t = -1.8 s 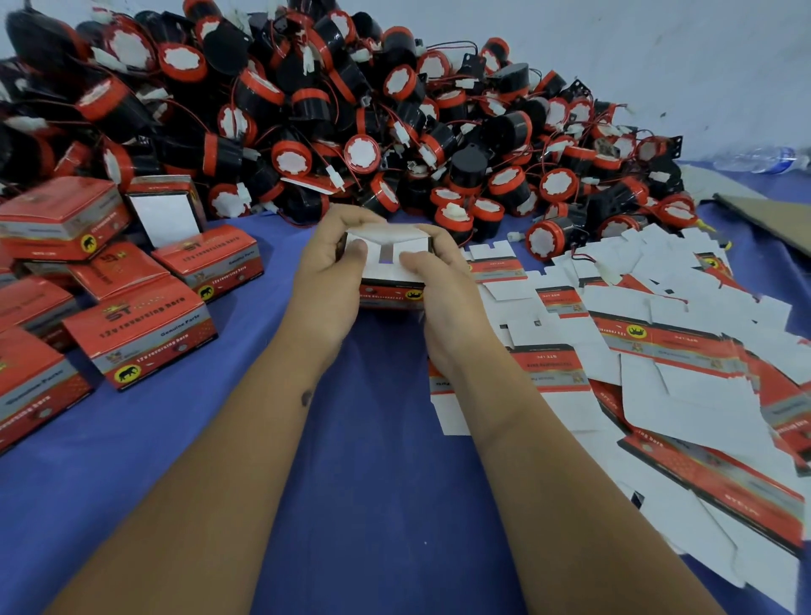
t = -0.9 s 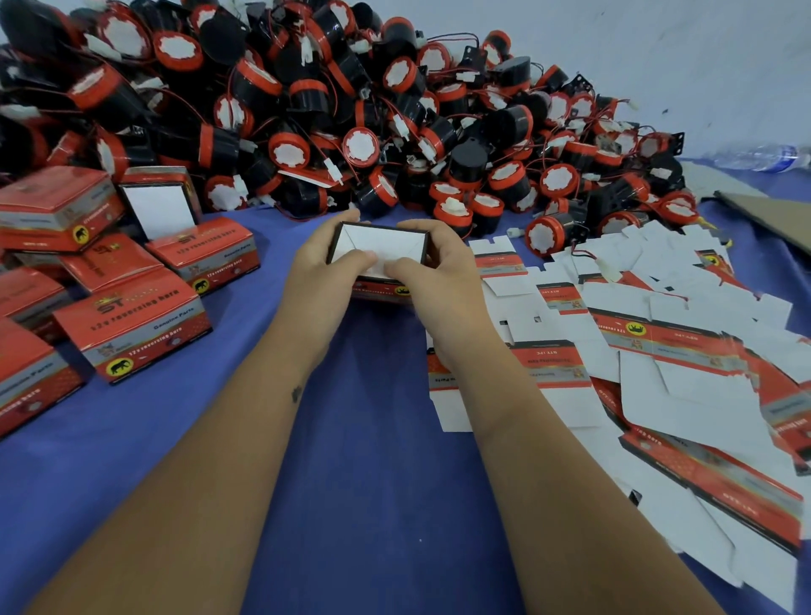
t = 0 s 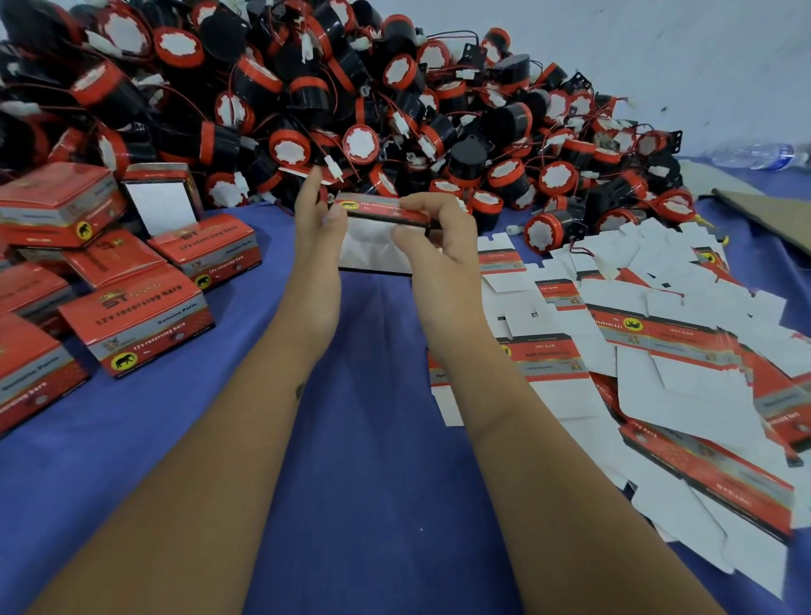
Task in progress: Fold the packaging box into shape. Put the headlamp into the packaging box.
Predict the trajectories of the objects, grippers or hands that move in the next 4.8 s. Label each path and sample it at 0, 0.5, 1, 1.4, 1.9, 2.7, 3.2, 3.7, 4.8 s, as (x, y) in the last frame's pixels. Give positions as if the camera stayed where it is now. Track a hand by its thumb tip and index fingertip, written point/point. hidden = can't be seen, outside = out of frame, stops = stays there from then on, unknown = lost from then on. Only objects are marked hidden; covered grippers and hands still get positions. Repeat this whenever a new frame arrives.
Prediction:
red packaging box: (380, 235) (330, 217) (350, 224) (342, 219) (366, 228) (361, 229) (358, 235) (361, 258) (369, 262)
black and red headlamp: (456, 205) (456, 205) (449, 210) (443, 182) (430, 212) (377, 230) (351, 253) (344, 266) (354, 265)
left hand: (338, 204)/(329, 170) (326, 209)/(316, 212) (360, 224)/(318, 212) (351, 218)/(313, 213) (404, 260)/(356, 224) (387, 267)/(364, 230) (372, 262)/(344, 226) (349, 261)/(342, 225) (368, 259)/(370, 232)
right hand: (400, 237)/(397, 205) (450, 229)/(449, 201) (436, 211)/(467, 212) (428, 170)/(440, 192) (401, 224)/(447, 190) (351, 245)/(384, 202) (376, 242)/(366, 248) (412, 237)/(410, 190) (399, 230)/(387, 217)

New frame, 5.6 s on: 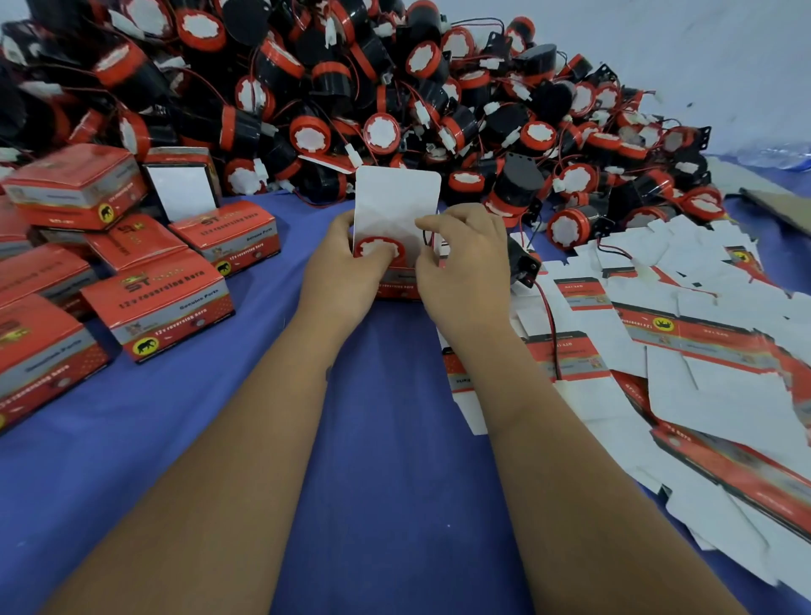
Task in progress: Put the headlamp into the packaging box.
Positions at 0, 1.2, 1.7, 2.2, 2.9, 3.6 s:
red packaging box: (395, 247) (393, 264) (387, 256) (385, 258) (393, 260) (401, 253)
left hand: (387, 241)/(372, 209) (376, 237)/(377, 233) (359, 239)/(370, 219) (366, 251)/(377, 219) (386, 270)/(384, 248) (369, 255)/(400, 254)
right hand: (436, 250)/(426, 221) (427, 246)/(447, 192) (402, 264)/(400, 242) (404, 244)/(406, 233) (418, 253)/(418, 251) (426, 254)/(418, 255)

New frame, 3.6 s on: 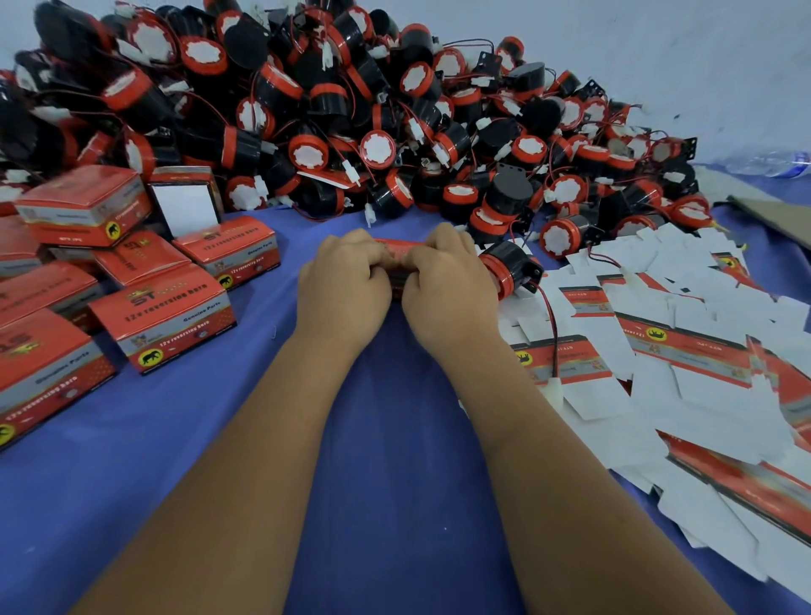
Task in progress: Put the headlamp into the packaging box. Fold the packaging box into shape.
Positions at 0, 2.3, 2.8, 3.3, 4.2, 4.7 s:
red packaging box: (397, 264) (167, 342) stops
red packaging box: hidden (478, 270) (439, 289) (387, 292) (384, 206) (435, 224)
black and red headlamp: (509, 269) hidden (552, 241) stops
left hand: (366, 266)/(396, 266) (383, 259)/(394, 231) (399, 275)/(405, 260) (360, 278)/(364, 260) (358, 198)/(360, 166) (435, 207)/(431, 216)

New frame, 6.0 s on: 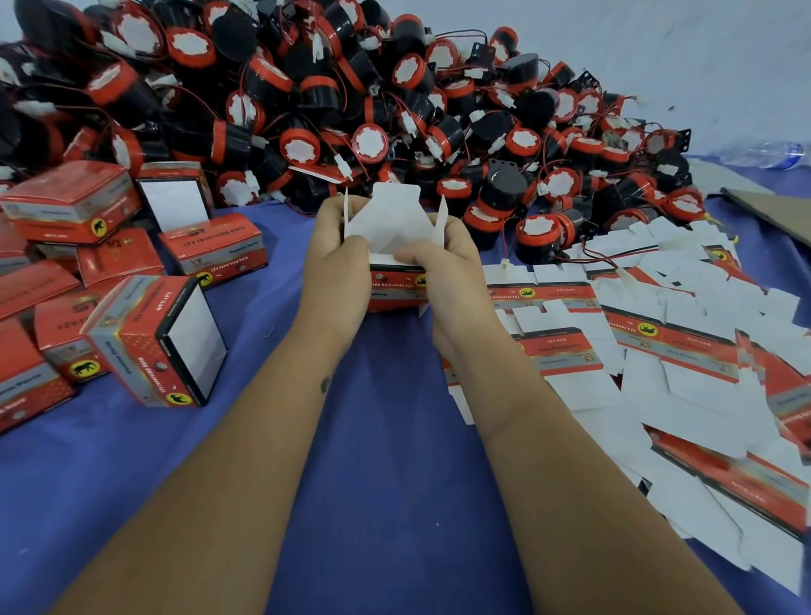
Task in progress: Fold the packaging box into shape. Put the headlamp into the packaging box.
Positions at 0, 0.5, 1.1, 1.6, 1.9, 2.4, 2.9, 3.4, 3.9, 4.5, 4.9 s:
red packaging box: (394, 257) (391, 256) (389, 267) (383, 249) (394, 236) (377, 221) (390, 221) (401, 209) (384, 238) (388, 247) (393, 259)
black and red headlamp: (544, 236) (544, 236) (544, 236) (544, 236) (544, 236) (532, 234) (524, 232) (537, 191) (406, 226) (383, 260) (375, 267)
left hand: (363, 244)/(377, 208) (360, 240)/(372, 188) (362, 236)/(372, 219) (355, 235)/(364, 200) (354, 193)/(347, 179) (394, 242)/(357, 222) (397, 225)/(378, 222) (401, 228)/(393, 220) (398, 278)/(372, 246) (393, 272)/(373, 245) (391, 256)/(374, 232)
right hand: (397, 255)/(405, 223) (434, 207)/(394, 202) (403, 245)/(389, 223) (425, 220)/(406, 213) (441, 199)/(423, 200) (516, 218)/(534, 179) (494, 250)/(524, 232) (515, 204)/(554, 158) (408, 262)/(412, 196) (412, 260)/(402, 254) (429, 226)/(447, 211)

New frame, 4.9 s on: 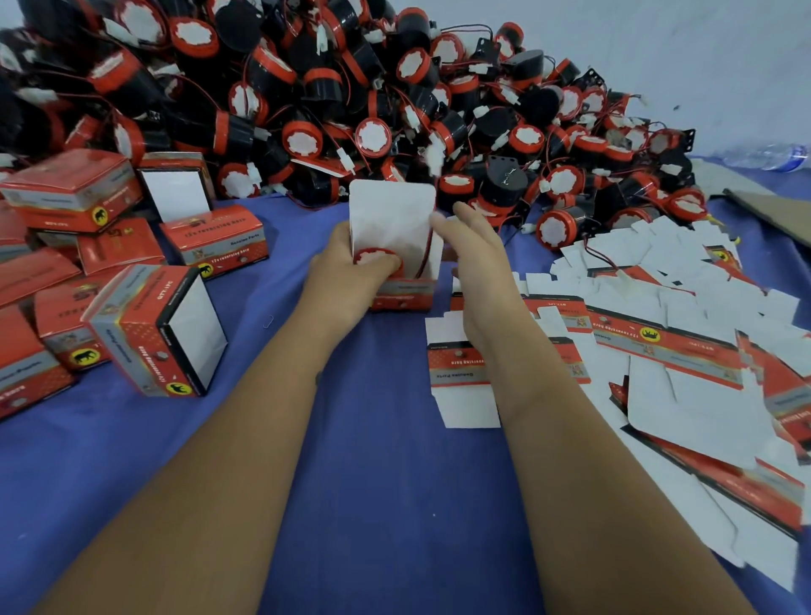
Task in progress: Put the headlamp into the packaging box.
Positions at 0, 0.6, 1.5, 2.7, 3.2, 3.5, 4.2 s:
red packaging box: (394, 254) (389, 260) (383, 250) (384, 264) (387, 265) (381, 262) (387, 268)
left hand: (393, 251)/(376, 226) (388, 251)/(381, 243) (381, 250)/(371, 215) (359, 262)/(380, 229) (358, 236)/(363, 225) (383, 276)/(372, 220) (366, 249)/(376, 238)
right hand: (431, 221)/(449, 207) (400, 219)/(379, 229) (409, 256)/(407, 210) (411, 273)/(400, 238) (407, 257)/(399, 235) (385, 276)/(386, 239) (410, 257)/(400, 234)

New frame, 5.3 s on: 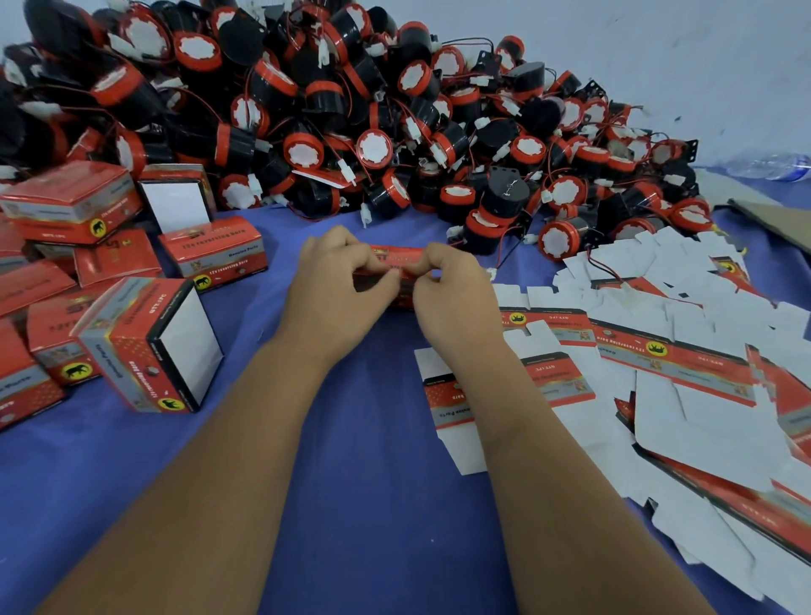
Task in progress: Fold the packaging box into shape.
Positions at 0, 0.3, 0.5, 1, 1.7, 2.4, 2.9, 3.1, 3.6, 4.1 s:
red packaging box: (393, 273) (383, 276) (311, 206) (155, 285) stops
red packaging box: (530, 383) (530, 383) (530, 383) (530, 383) (424, 313) (384, 254) (387, 223) (385, 209) (365, 216) (386, 249)
left hand: (393, 273)/(386, 276) (400, 297)/(392, 243) (334, 232)/(322, 193) (211, 232)/(208, 164) (369, 292)/(366, 252) (351, 243)/(336, 217) (375, 201)/(323, 160) (427, 238)/(369, 159) (356, 208)/(359, 168) (346, 200)/(364, 180)
right hand: (428, 284)/(413, 283) (422, 285)/(411, 280) (417, 281)/(394, 242) (464, 258)/(451, 248) (490, 266)/(485, 264) (403, 258)/(448, 210) (410, 254)/(425, 190) (385, 260)/(393, 179) (404, 210)/(441, 164) (389, 223)/(391, 216)

